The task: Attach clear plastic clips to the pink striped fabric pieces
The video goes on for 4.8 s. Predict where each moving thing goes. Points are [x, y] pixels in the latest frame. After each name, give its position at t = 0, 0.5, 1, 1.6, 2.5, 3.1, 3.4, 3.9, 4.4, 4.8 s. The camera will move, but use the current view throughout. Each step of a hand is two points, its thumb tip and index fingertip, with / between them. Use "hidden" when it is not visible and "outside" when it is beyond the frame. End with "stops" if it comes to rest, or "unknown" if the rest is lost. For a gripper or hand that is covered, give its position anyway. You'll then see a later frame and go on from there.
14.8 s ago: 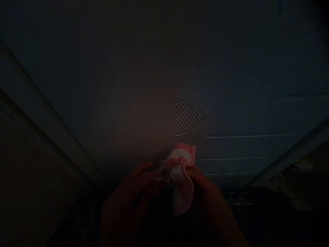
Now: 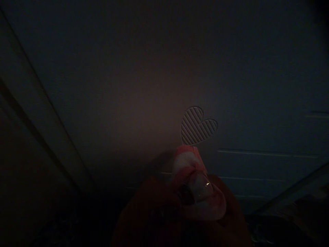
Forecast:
pink and white striped cloth: [196, 184] [197, 183] [198, 183] outside outside outside outside outside outside outside
clear plastic clip: hidden hidden [162, 208] outside outside outside outside outside outside outside
right hand: [173, 196]/[172, 192] [172, 200]/[178, 198] [193, 214]/[182, 187] outside outside outside outside outside outside outside

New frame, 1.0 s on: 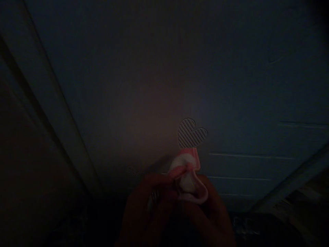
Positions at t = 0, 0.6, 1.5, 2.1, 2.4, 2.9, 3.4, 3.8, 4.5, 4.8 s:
pink and white striped cloth: [187, 177] outside outside outside outside outside outside outside outside outside
clear plastic clip: [160, 195] outside outside outside outside outside outside outside outside outside
left hand: [174, 190]/[175, 185] outside outside outside outside outside outside outside outside outside
right hand: [182, 198]/[176, 181] outside outside outside outside outside outside outside outside outside

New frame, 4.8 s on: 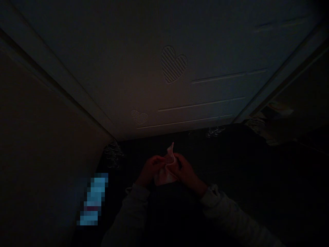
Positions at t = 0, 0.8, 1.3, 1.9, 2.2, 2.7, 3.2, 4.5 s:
pink and white striped cloth: [167, 168] [169, 171] [168, 170] [169, 173] [168, 177] [170, 173] [170, 173] [169, 178]
left hand: [164, 160]/[165, 160] [163, 158]/[164, 160] [158, 154]/[161, 155] [164, 159]/[165, 160] [164, 158]/[166, 159] [163, 158]/[165, 159] [163, 157]/[164, 158] [165, 162]/[166, 158]
right hand: [168, 165]/[169, 155] [174, 157]/[171, 159] [172, 160]/[170, 158] [170, 169]/[168, 168] [171, 168]/[166, 167] [171, 167]/[171, 159] [173, 161]/[177, 160] [171, 166]/[167, 167]

